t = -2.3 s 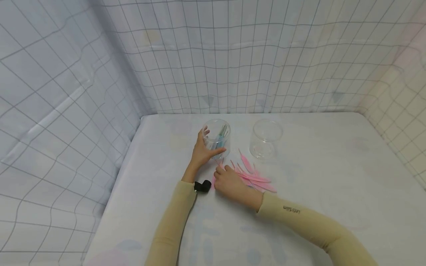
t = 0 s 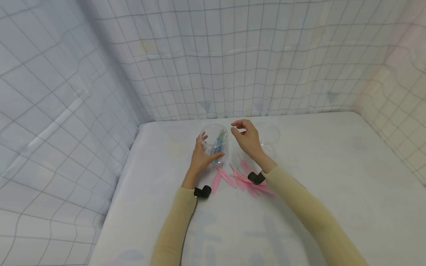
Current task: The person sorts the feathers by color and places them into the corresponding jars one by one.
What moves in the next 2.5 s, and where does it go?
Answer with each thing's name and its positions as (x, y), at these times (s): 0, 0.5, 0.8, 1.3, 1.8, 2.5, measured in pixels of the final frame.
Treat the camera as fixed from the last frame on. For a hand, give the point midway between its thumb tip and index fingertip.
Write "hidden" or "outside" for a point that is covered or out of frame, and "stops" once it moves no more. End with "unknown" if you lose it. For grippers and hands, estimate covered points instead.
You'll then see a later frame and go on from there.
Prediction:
left hand: (207, 141) (207, 141) (206, 141) (206, 142) (203, 138) (250, 136)
right hand: (225, 127) (235, 142) (237, 156) (223, 170) (211, 171) (224, 175)

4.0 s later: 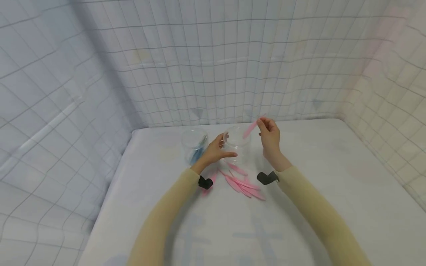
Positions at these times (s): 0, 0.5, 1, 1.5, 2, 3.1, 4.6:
clear jar for blue feathers: (194, 146) (185, 144) stops
clear jar for pink feathers: (237, 146) (228, 145) (224, 144) stops
pink feather: (250, 129) (235, 133) (225, 148) (225, 148) (225, 148) (225, 148) hidden
pink feather: (248, 185) (248, 185) (248, 185) (248, 185) (241, 187) (233, 134) (225, 146)
left hand: (226, 143) (216, 144) (213, 143) unknown
right hand: (251, 120) (234, 123) (227, 147) (218, 174) (223, 177) (234, 116) (225, 169)

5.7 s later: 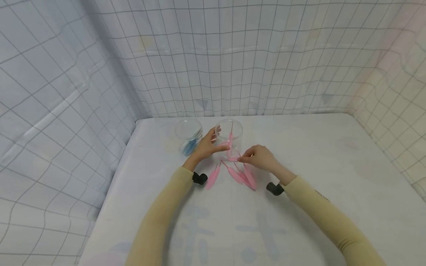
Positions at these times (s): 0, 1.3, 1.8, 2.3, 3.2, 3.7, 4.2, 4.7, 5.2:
pink feather: (248, 172) (233, 141) (233, 141) (233, 141) hidden hidden hidden hidden hidden
pink feather: (252, 177) (252, 177) (252, 177) (255, 177) (242, 133) (230, 141) (230, 141) hidden hidden
right hand: (233, 160) (238, 128) (244, 165) (243, 167) (243, 122) (234, 121) (238, 138) (223, 160) (223, 164)

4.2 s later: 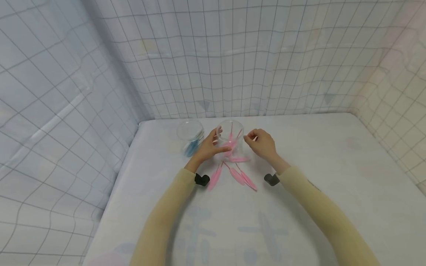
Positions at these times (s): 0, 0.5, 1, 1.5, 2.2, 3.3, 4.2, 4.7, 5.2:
pink feather: (238, 160) (238, 160) hidden hidden (236, 128) (231, 146) hidden hidden hidden
pink feather: (248, 180) (248, 180) (248, 180) (248, 180) (248, 180) (248, 180) (252, 183) (245, 143) (233, 132)
right hand: (239, 139) (226, 162) (225, 165) (227, 160) (236, 118) (237, 169) (237, 168) (244, 133) (235, 118)

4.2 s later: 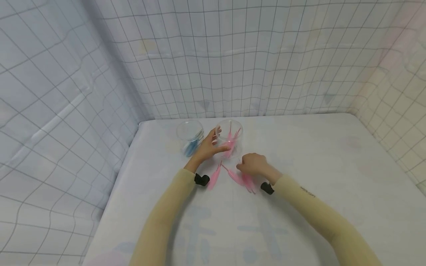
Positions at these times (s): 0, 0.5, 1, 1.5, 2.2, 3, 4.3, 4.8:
pink feather: (251, 183) (244, 143) (232, 131) (231, 143) hidden hidden hidden hidden
pink feather: (246, 183) (246, 183) (246, 183) (246, 183) (245, 179) (238, 143) (231, 144) hidden
pink feather: (234, 177) (234, 177) (234, 177) (234, 177) (234, 177) (234, 177) (234, 177) (235, 162)
right hand: (236, 168) (244, 133) (235, 118) (237, 153) (234, 172) (234, 131) (222, 168) (221, 165)

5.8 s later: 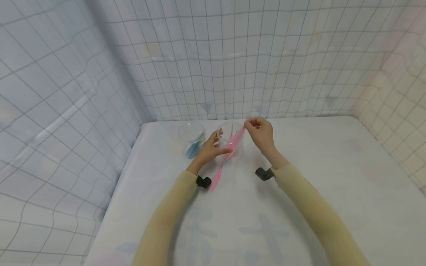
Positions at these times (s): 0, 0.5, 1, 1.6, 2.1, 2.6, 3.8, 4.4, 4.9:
pink feather: (238, 137) (233, 146) hidden hidden hidden hidden hidden hidden hidden
pink feather: (216, 180) (216, 180) (216, 180) (217, 184) hidden hidden (233, 141) stops
pink feather: hidden hidden hidden hidden hidden (240, 181) (240, 181) (240, 181) (251, 174)
right hand: (239, 124) (237, 124) (223, 162) (218, 171) (222, 172) (228, 173) (235, 135) (227, 170) (224, 168)

